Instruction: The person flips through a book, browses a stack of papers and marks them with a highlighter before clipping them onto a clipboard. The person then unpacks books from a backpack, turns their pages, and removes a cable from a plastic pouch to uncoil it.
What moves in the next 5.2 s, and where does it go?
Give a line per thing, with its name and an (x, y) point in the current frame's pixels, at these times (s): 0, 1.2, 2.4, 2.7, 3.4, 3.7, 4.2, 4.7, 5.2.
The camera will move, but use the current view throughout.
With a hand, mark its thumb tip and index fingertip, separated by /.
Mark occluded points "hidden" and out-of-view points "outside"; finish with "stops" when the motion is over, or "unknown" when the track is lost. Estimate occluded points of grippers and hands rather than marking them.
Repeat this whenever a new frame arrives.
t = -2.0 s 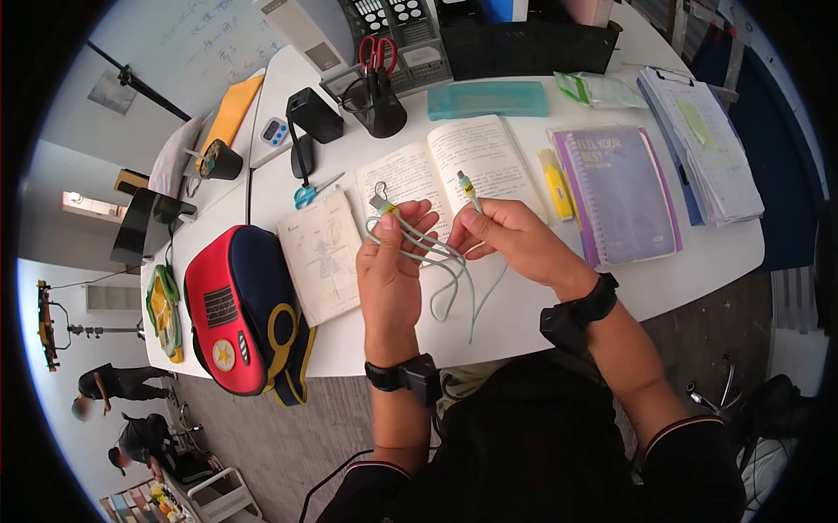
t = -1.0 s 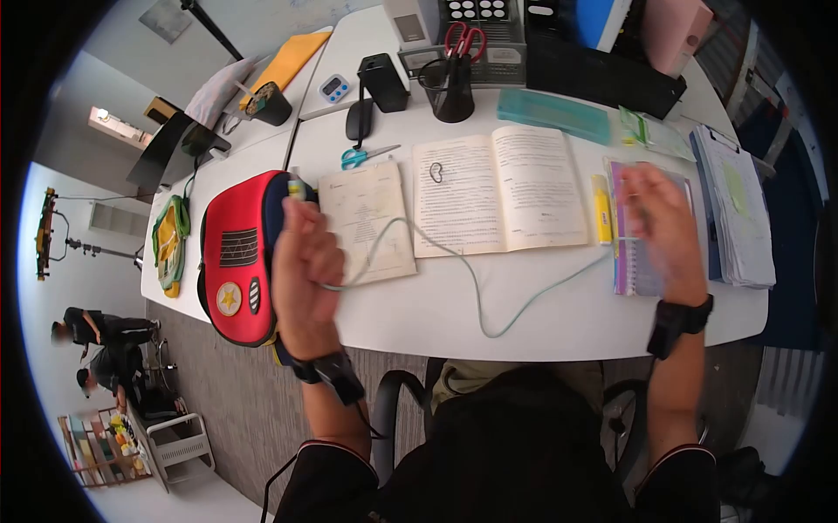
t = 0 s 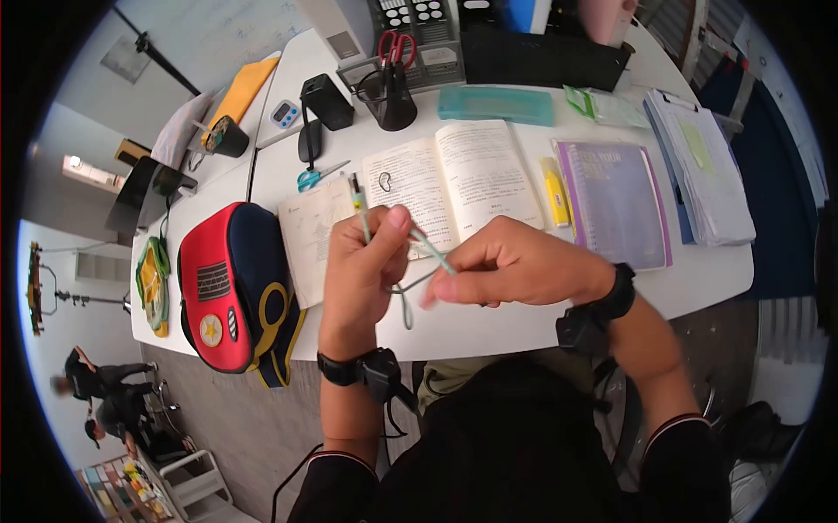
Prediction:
mint green USB cable: (412, 268) (448, 307) (407, 234) (399, 223) (447, 252) (457, 251) (454, 263) (467, 273) (485, 296)
left hand: (394, 207)/(418, 235) (436, 217)/(441, 240) (383, 229)/(389, 247) (343, 225)/(351, 245) (389, 235)/(416, 237) (427, 224)/(450, 222) (428, 209)/(460, 194) (450, 216)/(491, 220) (479, 226)/(503, 254)
right hand: (443, 306)/(454, 310) (456, 193)/(432, 181) (517, 136)/(509, 152) (542, 148)/(537, 144) (595, 101)/(591, 89) (520, 152)/(494, 152) (466, 218)/(452, 204) (480, 203)/(465, 201) (468, 192)/(439, 219)

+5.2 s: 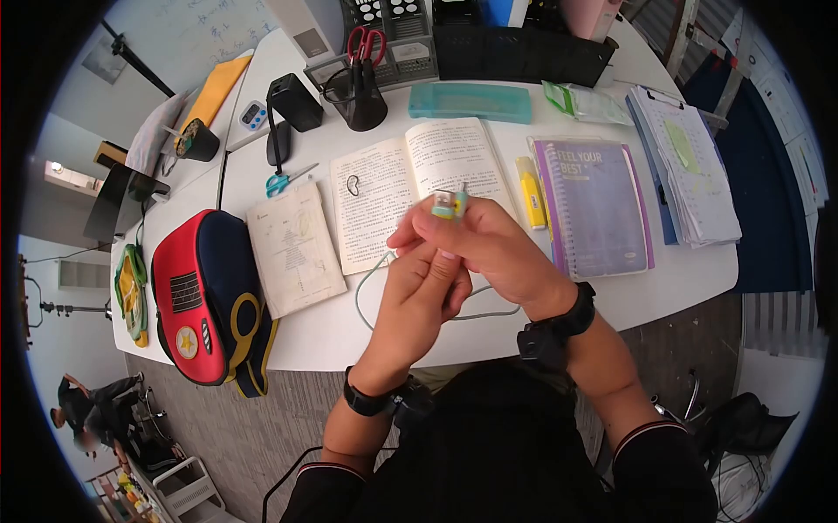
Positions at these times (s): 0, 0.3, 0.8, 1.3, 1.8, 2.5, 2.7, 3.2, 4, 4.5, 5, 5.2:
mint green USB cable: (452, 314) (441, 263) (459, 239) (449, 327) (430, 290) (439, 304) (445, 283) (478, 260) (423, 243) (426, 258) (411, 255) (425, 273)
left hand: (445, 239)/(472, 268) (453, 265)/(431, 279) (349, 293)/(330, 297) (349, 298)/(346, 279) (453, 277)/(414, 247) (376, 271)/(431, 252) (457, 291)/(432, 207) (460, 295)/(474, 279) (388, 269)/(404, 205) (316, 208)/(352, 252) (289, 214)/(316, 255) (306, 205)/(364, 243)
right hand: (431, 204)/(402, 232) (526, 120)/(509, 174) (637, 108)/(630, 133) (523, 166)/(518, 182) (409, 219)/(420, 271) (398, 283)/(403, 280) (403, 264)/(416, 270) (495, 152)/(500, 171) (519, 144)/(531, 178) (506, 162)/(517, 203) (495, 167)/(513, 218) (495, 155)/(515, 199)

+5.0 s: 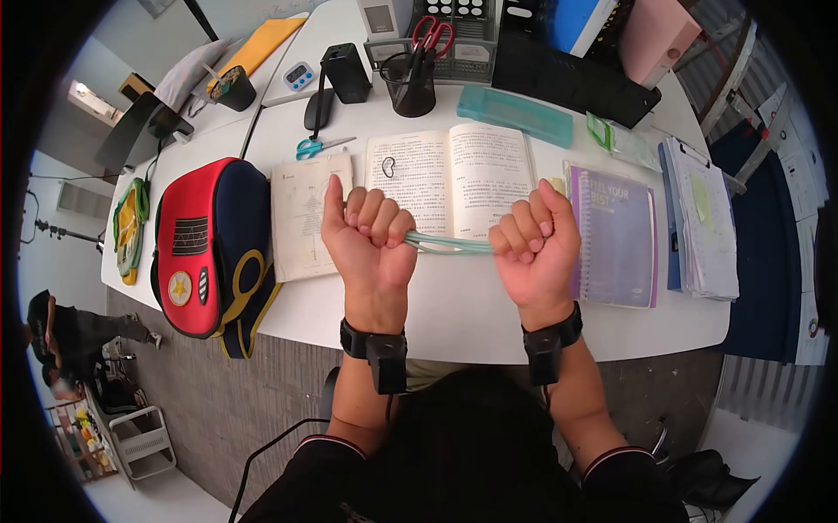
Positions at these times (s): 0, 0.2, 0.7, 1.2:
mint green USB cable: (452, 245) (463, 264) (457, 253) (480, 234)
left hand: (332, 177)/(352, 224) (360, 171)/(408, 223) (367, 207)/(456, 191) (462, 253)/(472, 239)
right hand: (547, 181)/(552, 231) (548, 170)/(557, 214) (426, 231)/(436, 225) (486, 192)/(482, 203)

